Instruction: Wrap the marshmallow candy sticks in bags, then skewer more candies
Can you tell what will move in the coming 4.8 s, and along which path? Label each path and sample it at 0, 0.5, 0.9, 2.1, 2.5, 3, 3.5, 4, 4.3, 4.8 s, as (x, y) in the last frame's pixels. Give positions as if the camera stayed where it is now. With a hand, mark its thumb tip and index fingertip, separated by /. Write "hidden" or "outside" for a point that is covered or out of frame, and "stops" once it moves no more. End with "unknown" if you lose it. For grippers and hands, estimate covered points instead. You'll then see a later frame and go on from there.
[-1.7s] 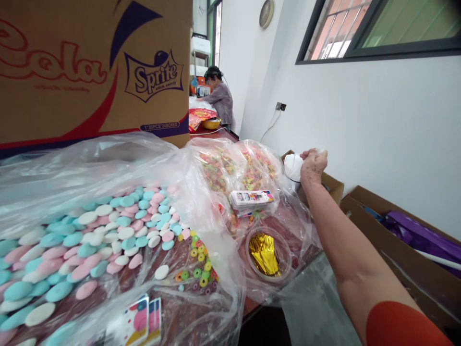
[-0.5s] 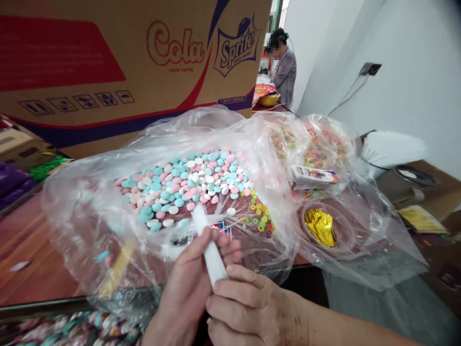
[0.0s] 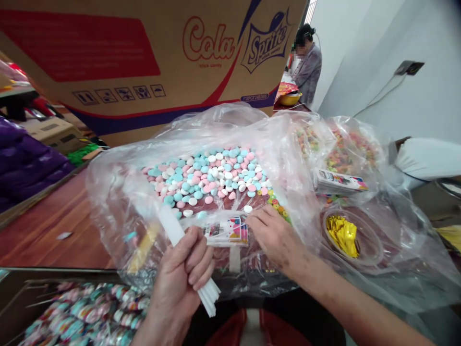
bundle of white sticks: (189, 259) (175, 248) (205, 234) (167, 243) (166, 244) (169, 247) (166, 243) (168, 244) (167, 241) (171, 237)
white candy skewer stick: (241, 225) (243, 214) (218, 232) (172, 230) (172, 235) (175, 239) (172, 234) (174, 236) (176, 236) (181, 233)
pile of pastel marshmallows: (207, 178) (207, 178) (207, 178) (205, 184) (205, 187) (208, 190) (217, 186) (209, 189) (209, 189) (205, 184)
left hand: (200, 229)/(204, 239) (183, 220)/(190, 220) (214, 211)/(220, 218) (173, 222)/(180, 227) (173, 222)/(179, 227) (173, 223)/(181, 229) (175, 223)/(182, 228) (173, 223)/(180, 228) (176, 222)/(181, 225) (180, 219)/(183, 224)
right hand: (251, 229)/(246, 233) (254, 231)/(253, 239) (232, 234)/(227, 241) (178, 180)/(177, 175) (207, 181)/(204, 177) (185, 181)/(188, 179) (151, 203)/(143, 194) (181, 188)/(183, 190) (214, 159)/(210, 156) (239, 158)/(233, 146)

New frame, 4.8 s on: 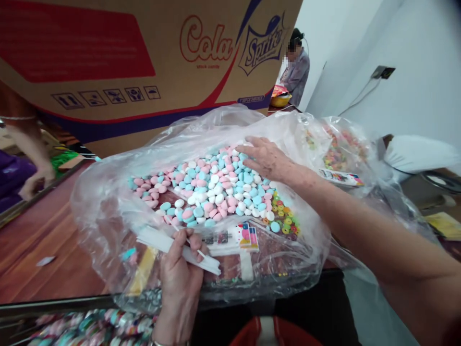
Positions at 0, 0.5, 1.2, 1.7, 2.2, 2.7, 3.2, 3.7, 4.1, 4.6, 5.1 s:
bundle of white sticks: (179, 250) (211, 246) (242, 241) (248, 246) (230, 247) (228, 247) (232, 247) (244, 244) (244, 247) stops
white candy skewer stick: (191, 245) (218, 248) (260, 231) (271, 234) (251, 234) (251, 234) (254, 235) (261, 238) (261, 239) stops
left hand: (188, 230)/(191, 234) (201, 223)/(211, 226) (266, 241)/(267, 254) (270, 248)/(269, 252) (252, 248)/(249, 254) (251, 250)/(250, 257) (255, 251)/(253, 260) (257, 253)/(258, 256) (256, 254)/(258, 258) (254, 255)/(257, 260) (254, 257)/(257, 264)
right hand: (244, 161)/(237, 149) (255, 304)/(241, 238) (277, 221)/(267, 220) (276, 221)/(276, 229) (278, 225)/(277, 231) (273, 216)/(270, 218) (274, 222)/(266, 218) (272, 218)/(270, 214) (272, 224)/(268, 214) (271, 224)/(268, 212) (273, 226)/(268, 216)

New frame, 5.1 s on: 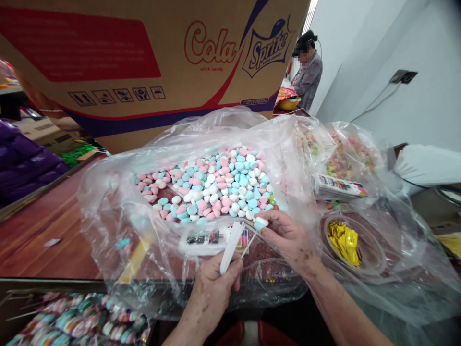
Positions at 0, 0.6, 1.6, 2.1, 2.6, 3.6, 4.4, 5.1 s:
bundle of white sticks: (230, 251) (225, 252) (223, 245) (229, 245) (237, 248) (236, 247) (223, 247) (220, 245)
white candy skewer stick: (249, 245) (243, 245) (243, 237) (249, 236) (254, 240) (253, 240) (245, 239) (241, 237)
blue marshmallow: (259, 226) (252, 228) (240, 245) (244, 248) (247, 251) (247, 250) (240, 251) (237, 248)
white marshmallow: (261, 221) (254, 223) (242, 238) (247, 241) (251, 245) (250, 244) (242, 245) (239, 241)
green candy ring: hidden hidden hidden hidden (265, 221) (262, 226) (245, 238) (242, 234)
left hand: (240, 260)/(243, 267) (239, 258)/(241, 267) (240, 253)/(239, 257) (244, 255)/(243, 259) (244, 257)/(249, 262) (245, 259)/(247, 263) (242, 254)/(242, 262) (238, 252)/(237, 270)
right hand: (262, 230)/(258, 219) (257, 232)/(250, 222) (274, 231)/(267, 231) (275, 226)/(271, 229) (268, 224)/(269, 222) (270, 227)/(262, 225) (270, 214)/(262, 207) (264, 214)/(263, 217)

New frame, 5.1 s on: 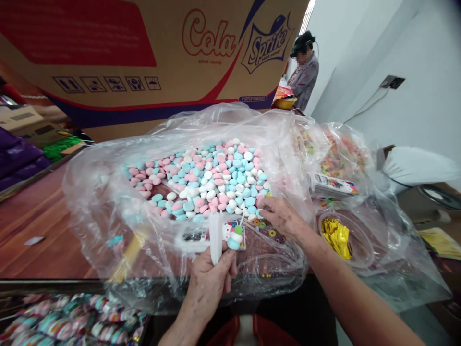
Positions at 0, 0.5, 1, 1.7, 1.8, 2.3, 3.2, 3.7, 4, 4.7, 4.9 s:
bundle of white sticks: (216, 242) (222, 241) (230, 243) (233, 244) (233, 243) (232, 242) (234, 242) (230, 243) (228, 242) (224, 243) (222, 242)
white candy skewer stick: (237, 234) (242, 234) (247, 237) (247, 237) (247, 237) (247, 236) (248, 237) (244, 236) (242, 234) (238, 237) (236, 238)
blue marshmallow: (233, 244) (237, 246) (241, 248) (241, 248) (242, 249) (241, 248) (242, 249) (239, 247) (237, 246) stops
white marshmallow: (236, 237) (240, 240) (244, 243) (244, 242) (244, 242) (244, 242) (246, 243) (242, 241) (240, 240) (237, 240) (236, 239)
green candy ring: (238, 231) (243, 233) (248, 236) (247, 235) (248, 235) (248, 235) (249, 236) (245, 233) (242, 232) (239, 236) (238, 234)
blue marshmallow: hidden (260, 212) (257, 216) (256, 219) (256, 219) (258, 218) (256, 220) (251, 219) (246, 219) hidden hidden
pink marshmallow: hidden hidden (258, 211) (260, 216) (260, 215) (262, 215) (260, 215) (252, 214) (248, 214) hidden hidden
left hand: (234, 248)/(233, 266) (240, 251)/(238, 260) (242, 252)/(242, 260) (241, 253)/(242, 267) (240, 253)/(242, 267) (240, 252)/(241, 269) (242, 253)/(242, 269) (240, 251)/(242, 263) (239, 250)/(238, 269) (235, 251)/(237, 263) (235, 251)/(235, 262)
right hand: (260, 212)/(259, 214) (259, 218)/(256, 209) (256, 220)/(260, 212) (262, 218)/(259, 214) (261, 218)/(259, 214) (259, 217)/(260, 212) (258, 221)/(250, 214) (257, 215)/(244, 208) (253, 217)/(242, 209) (248, 236)/(229, 224) (242, 241)/(222, 231)

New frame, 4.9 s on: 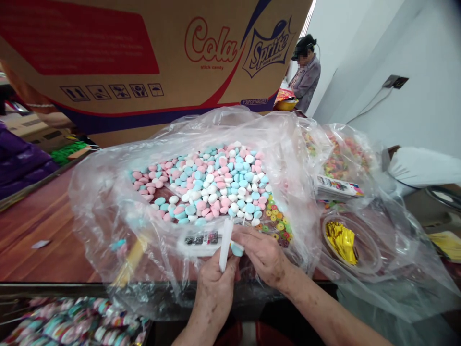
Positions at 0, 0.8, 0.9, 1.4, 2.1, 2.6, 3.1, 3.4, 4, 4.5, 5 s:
bundle of white sticks: (225, 246) (215, 244) (216, 244) (230, 246) (232, 246) (231, 247) (231, 247) (232, 250) (215, 248) stops
white candy skewer stick: (239, 241) (236, 235) (237, 235) (250, 238) (249, 240) (248, 239) (248, 240) (250, 243) (237, 236) stops
white marshmallow: (239, 243) (234, 238) (235, 238) (246, 245) (246, 246) (245, 246) (245, 246) (247, 249) (236, 242) stops
green candy ring: (241, 238) (236, 232) (237, 232) (249, 239) (249, 240) (248, 240) (248, 240) (250, 244) (237, 236) stops
blue marshmallow: hidden (237, 227) (238, 227) (251, 234) (251, 235) (250, 234) (250, 235) (252, 239) (239, 231) stops
pink marshmallow: hidden (239, 221) (240, 221) (254, 229) (253, 229) (252, 229) (253, 229) (255, 234) (240, 225) stops
orange candy ring: hidden hidden hidden (263, 210) (260, 210) (259, 214) (258, 219) (257, 226) (241, 219) stops
left hand: (238, 255)/(238, 266) (236, 248)/(235, 255) (236, 249)/(236, 255) (243, 256)/(244, 259) (241, 257)/(242, 269) (242, 257)/(245, 263) (242, 257)/(245, 263) (242, 260)/(246, 263) (238, 252)/(239, 260) (235, 248)/(233, 251) (236, 250)/(236, 250)
right hand: (246, 245)/(225, 234) (260, 226)/(260, 233) (261, 227)/(260, 234) (267, 210)/(262, 212) (264, 214)/(258, 211) (265, 214)/(258, 216) (260, 219)/(258, 222) (257, 225)/(256, 219) (265, 207)/(262, 208) (265, 221)/(258, 218) (257, 230)/(249, 230)

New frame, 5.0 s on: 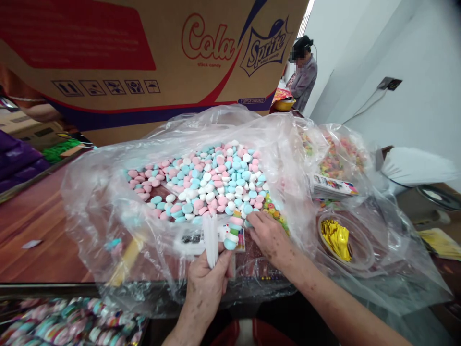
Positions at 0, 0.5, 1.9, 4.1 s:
bundle of white sticks: (211, 243) (224, 245) (225, 243) (214, 212)
white candy skewer stick: (234, 233) (243, 236) (242, 236) (366, 217)
blue marshmallow: (236, 227) (244, 232) (244, 231) hidden
pink marshmallow: (236, 221) (247, 227) (245, 226) hidden
orange candy ring: (237, 214) (250, 220) (247, 221) hidden
white marshmallow: (248, 223) (257, 212) (246, 216) (358, 213)
blue marshmallow: hidden (260, 207) (249, 213) (355, 209)
left hand: (233, 248)/(233, 248) (237, 255)/(238, 257) (237, 253)/(239, 258) (241, 214)/(236, 218)
right hand: (253, 228)/(245, 228) (261, 210)/(258, 205) (254, 221)/(245, 211) (364, 216)/(364, 211)

